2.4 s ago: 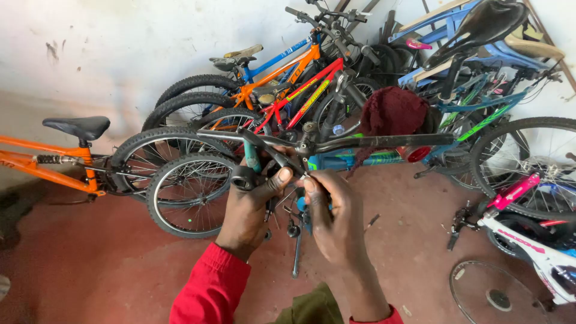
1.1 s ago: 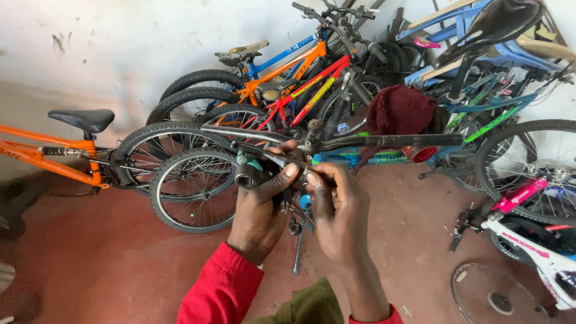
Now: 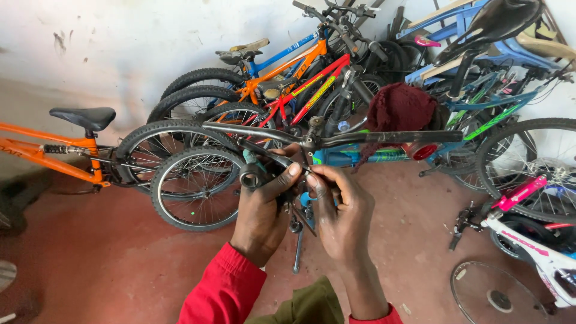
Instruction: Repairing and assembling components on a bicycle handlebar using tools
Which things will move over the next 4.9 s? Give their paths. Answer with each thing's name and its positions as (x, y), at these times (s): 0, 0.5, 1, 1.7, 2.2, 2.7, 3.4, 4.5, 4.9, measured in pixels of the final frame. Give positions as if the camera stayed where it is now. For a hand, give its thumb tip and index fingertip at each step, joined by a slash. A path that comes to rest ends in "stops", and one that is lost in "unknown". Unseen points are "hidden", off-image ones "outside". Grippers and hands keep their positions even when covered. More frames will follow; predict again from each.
black brake lever: (278, 162) (281, 164) (280, 164) (284, 162) (281, 173) (285, 175) (280, 167) (287, 174) (281, 175)
teal screwdriver and black socket wrench bunch: (255, 176) (254, 176) (255, 174) (258, 175) (241, 172) (245, 178) (255, 182) (272, 192) (264, 188)
black brake cable with metal noodle: (305, 216) (309, 178) (377, 243) (369, 251) (369, 257) (383, 275) (328, 192) (325, 190) (324, 189)
left hand: (302, 165)/(287, 152) (298, 166)/(283, 156) (299, 175)/(280, 156) (303, 181)/(288, 150) (281, 163)/(273, 162) (289, 161)/(276, 167) (260, 147)/(275, 158) (262, 147)/(305, 164) (267, 149)/(287, 163)
right hand: (315, 174)/(313, 169) (310, 178)/(314, 172) (310, 182)/(310, 183) (311, 181)/(310, 181) (308, 179)/(310, 180) (308, 184)/(308, 185) (299, 178)/(304, 183) (307, 177)/(299, 184) (300, 185)/(298, 184)

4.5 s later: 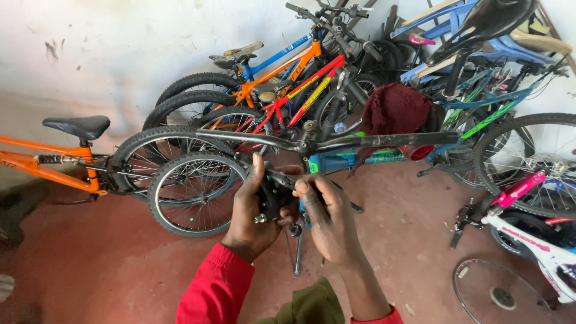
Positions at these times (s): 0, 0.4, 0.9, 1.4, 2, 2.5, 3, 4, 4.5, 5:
black brake lever: (280, 181) (275, 182) (280, 181) (276, 181) (265, 191) (270, 187) (255, 194) (342, 230) outside outside
teal screwdriver and black socket wrench bunch: (265, 200) (258, 196) (257, 189) (257, 193) (259, 206) (260, 202) (251, 206) (336, 245) outside outside
black brake cable with metal noodle: (319, 197) (318, 196) (312, 188) (310, 190) (354, 248) (364, 267) (285, 199) (423, 245) outside outside
left hand: (254, 155)/(299, 171) (260, 156)/(281, 170) (271, 159)/(276, 173) (260, 161)/(276, 171) (249, 172)/(269, 176) (265, 168)/(278, 178) (244, 175)/(259, 177) (323, 203)/(346, 215) outside outside
right hand: (300, 185)/(293, 191) (293, 193)/(292, 192) (302, 187)/(300, 189) (298, 189)/(297, 191) (283, 202)/(285, 199) (295, 195)/(291, 190) (280, 199)/(277, 200) (512, 243)/(476, 273) outside outside

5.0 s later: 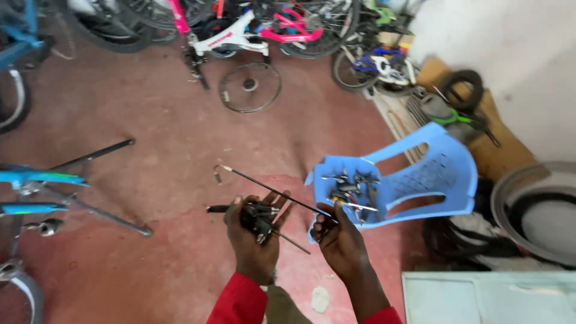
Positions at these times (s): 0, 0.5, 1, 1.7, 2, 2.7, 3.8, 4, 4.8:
black brake lever: (254, 209) (368, 204) (425, 169) (417, 169) (349, 172) outside outside outside outside
teal screwdriver and black socket wrench bunch: (259, 226) (372, 214) (419, 178) (416, 171) (343, 176) outside outside outside outside
black brake cable with metal noodle: (284, 196) (367, 200) (440, 185) hidden hidden hidden hidden hidden hidden
left hand: (239, 199)/(257, 201) (367, 191)/(373, 198) (430, 158)/(425, 166) (420, 150)/(421, 156) (368, 157)/(350, 163) outside outside outside outside
right hand: (338, 203)/(320, 206) (407, 214)/(395, 211) (451, 176)/(435, 186) (434, 159)/(423, 165) (355, 153)/(350, 162) outside outside outside outside

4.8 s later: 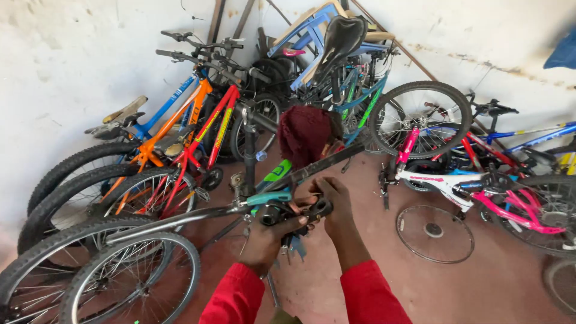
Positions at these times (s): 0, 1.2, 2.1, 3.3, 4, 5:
black brake lever: (313, 209) (320, 218) (199, 242) (206, 217) (202, 210) (222, 205)
teal screwdriver and black socket wrench bunch: (275, 209) (296, 200) (166, 212) (149, 237) (144, 217) (153, 232)
maroon and grey rag: (306, 134) (334, 179) (327, 227) (234, 234) (240, 217) (231, 235)
left hand: (308, 217)/(300, 216) (328, 196)/(327, 184) (196, 217)/(222, 176) (193, 220)/(189, 196) (177, 196)/(186, 198) (204, 205)/(196, 200)
right hand: (318, 180)/(315, 184) (353, 206)/(333, 193) (369, 189)/(352, 177) (227, 171)/(233, 203) (252, 161)/(245, 160) (202, 190)/(236, 182)

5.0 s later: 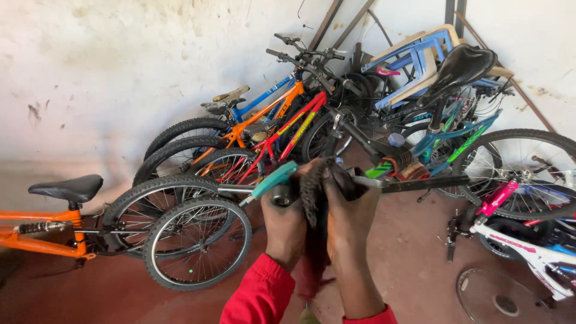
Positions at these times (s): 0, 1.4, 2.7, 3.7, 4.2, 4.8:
black brake lever: (331, 184) hidden (301, 170) (289, 171) (296, 167) (269, 174)
teal screwdriver and black socket wrench bunch: (278, 187) (301, 178) (264, 168) (265, 159) (255, 158) (258, 182)
maroon and grey rag: (317, 216) (328, 225) (302, 217) (290, 203) (299, 210) (311, 195)
left hand: (321, 179)/(315, 174) (342, 180)/(337, 171) (294, 158)/(291, 160) (292, 153)/(300, 154) (283, 138)/(299, 153) (270, 163)/(272, 166)
right hand: (317, 167)/(343, 170) (342, 180)/(351, 167) (300, 175)/(297, 173) (293, 164)/(296, 144) (318, 151)/(312, 166) (331, 150)/(339, 159)

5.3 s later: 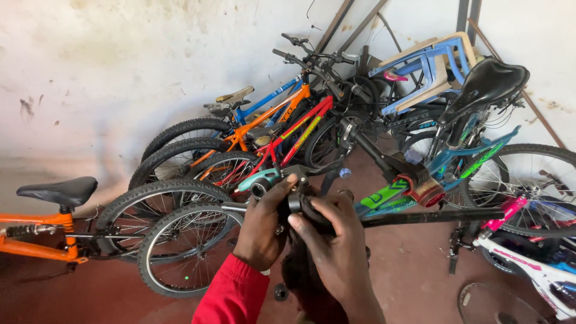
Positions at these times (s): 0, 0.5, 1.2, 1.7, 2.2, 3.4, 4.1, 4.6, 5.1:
black brake lever: (297, 191) (311, 196) (303, 207) (281, 194) (286, 194) (221, 221) (207, 216) (209, 208) (217, 218)
teal screwdriver and black socket wrench bunch: (262, 187) (276, 199) (260, 188) (229, 197) (204, 210) (202, 242) (180, 225) (181, 205) (206, 238)
maroon and grey rag: (309, 252) (296, 263) (316, 246) (315, 276) (293, 277) (292, 279) (285, 268) (277, 258) (278, 263)
bare black bicycle handlebar: (360, 221) (360, 221) (360, 221) (360, 221) (360, 221) (343, 231) (343, 227) stops
left hand: (295, 177)/(293, 181) (318, 212)/(322, 184) (302, 189)/(304, 174) (274, 184)/(267, 157) (227, 200)/(252, 183) (209, 220)/(208, 216) (221, 201)/(216, 213) (214, 193)/(211, 203) (215, 215)/(219, 214)
right hand: (295, 219)/(304, 201) (315, 220)/(305, 216) (318, 208)/(324, 180) (323, 212)/(312, 202) (305, 220)/(298, 211) (265, 220)/(280, 212) (264, 222)/(277, 215) (263, 218)/(276, 211) (261, 217)/(278, 211)

